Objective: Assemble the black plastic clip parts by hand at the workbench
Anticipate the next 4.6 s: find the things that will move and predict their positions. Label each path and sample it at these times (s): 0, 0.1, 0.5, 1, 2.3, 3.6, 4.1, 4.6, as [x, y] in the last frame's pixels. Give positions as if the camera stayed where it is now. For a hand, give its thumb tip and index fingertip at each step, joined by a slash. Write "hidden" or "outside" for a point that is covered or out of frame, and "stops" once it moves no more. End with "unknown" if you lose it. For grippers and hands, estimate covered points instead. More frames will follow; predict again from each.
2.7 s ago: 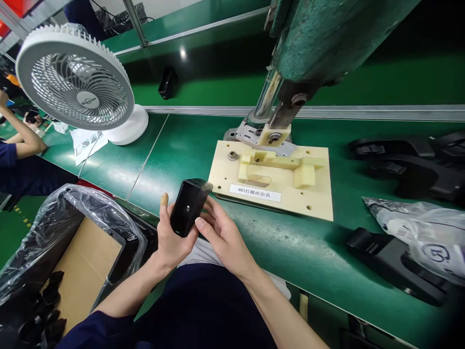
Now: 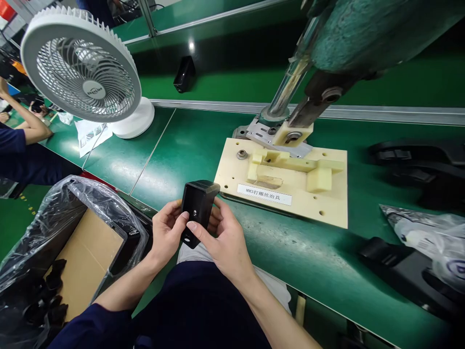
black plastic housing shell: [198, 209] [198, 210] [196, 210] [195, 210] [185, 202] [190, 207] [199, 207] [201, 205]
left hand: [188, 210]/[189, 203] [188, 210]/[189, 203] [187, 209]/[188, 203] [182, 205]/[187, 204] [187, 217]/[167, 199] [180, 218]/[178, 203] [182, 222]/[179, 203] [183, 227]/[175, 202]
right hand: [188, 218]/[202, 195] [188, 218]/[202, 194] [187, 219]/[201, 195] [186, 219]/[200, 194] [192, 217]/[194, 193] [197, 212]/[203, 193] [207, 207]/[209, 191] [210, 205]/[211, 190]

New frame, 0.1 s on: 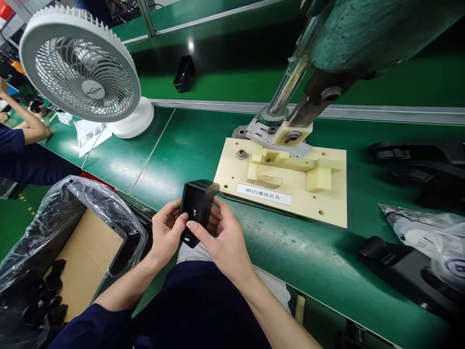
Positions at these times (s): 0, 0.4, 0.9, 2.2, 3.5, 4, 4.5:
black plastic housing shell: [198, 209] [196, 210] [195, 210] [185, 202] [190, 207] [199, 207] [201, 205]
left hand: [188, 210]/[189, 203] [187, 209]/[188, 203] [182, 205]/[186, 204] [187, 217]/[167, 199] [180, 218]/[177, 203] [182, 222]/[179, 203] [183, 227]/[175, 202]
right hand: [188, 218]/[202, 194] [187, 218]/[201, 195] [186, 219]/[200, 194] [192, 217]/[194, 193] [197, 211]/[202, 193] [207, 207]/[209, 191] [210, 204]/[211, 190]

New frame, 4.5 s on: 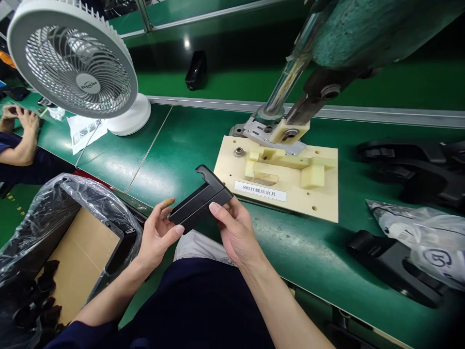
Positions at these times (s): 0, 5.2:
black plastic housing shell: [200, 202] [174, 119]
left hand: [183, 224]/[174, 200] [187, 133]/[169, 121]

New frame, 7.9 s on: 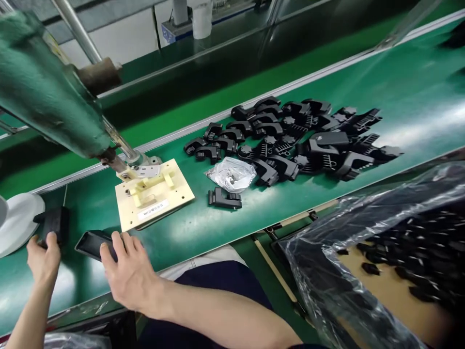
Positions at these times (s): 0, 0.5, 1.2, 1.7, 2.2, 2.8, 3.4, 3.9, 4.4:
black plastic housing shell: [96, 245] [105, 244] [108, 253] [93, 274] [106, 269] [111, 284] [123, 329] [127, 345] [144, 336]
black plastic clip with knob: [225, 200] [225, 200] [198, 230] [176, 233] [165, 243] [157, 246] [158, 306] [155, 317] [162, 307]
left hand: [53, 234]/[43, 235] [86, 265]/[71, 264] [99, 257]/[108, 251] [72, 263]/[100, 251] [103, 257]/[110, 254] [95, 258]/[118, 265] [111, 295]/[127, 306] [117, 304]/[135, 322] [129, 304]/[141, 315]
right hand: [112, 270]/[106, 245] [218, 207]/[221, 203] [177, 234]/[182, 238] [158, 237]/[164, 239] [155, 243]/[146, 248] [134, 265]/[144, 267] [158, 305]/[164, 305] [158, 322]/[163, 320] [162, 298]/[165, 312]

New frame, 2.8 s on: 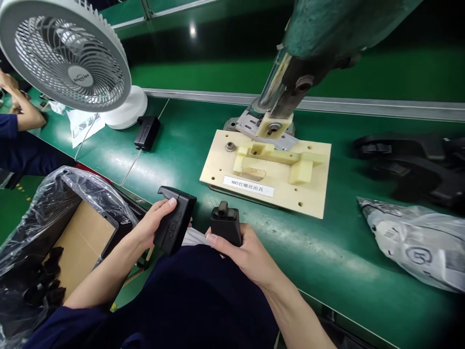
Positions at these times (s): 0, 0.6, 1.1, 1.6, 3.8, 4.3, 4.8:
black plastic housing shell: [174, 220] [167, 255] [162, 261] [171, 262] [162, 218] [171, 217] [191, 217]
black plastic clip with knob: [226, 225] [188, 255] [182, 258] [187, 257] [185, 229] [198, 232] [217, 237]
left hand: [178, 195]/[186, 210] [173, 230]/[175, 242] [169, 234]/[172, 252] [173, 237]/[175, 248] [165, 219]/[170, 219] [174, 228]/[180, 218] [190, 234]/[195, 211]
right hand: [206, 231]/[209, 235] [194, 263]/[197, 265] [187, 271]/[190, 272] [198, 258]/[193, 268] [173, 228]/[179, 225] unknown

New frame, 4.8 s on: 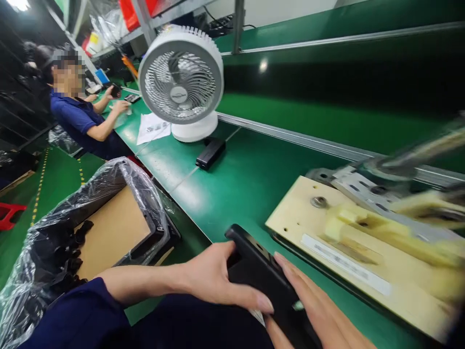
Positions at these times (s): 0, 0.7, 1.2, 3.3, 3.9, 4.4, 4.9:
black plastic housing shell: [258, 276] [242, 249] [258, 265] [333, 311] [337, 316] [327, 314] [332, 298]
black plastic clip with knob: [302, 328] [284, 243] [308, 265] outside outside outside outside
left hand: [272, 308]/[261, 270] [258, 249]/[247, 236] [269, 258]/[261, 251] [286, 340]/[270, 260] [294, 314]/[268, 245] [297, 306]/[269, 246] [322, 326]/[282, 252]

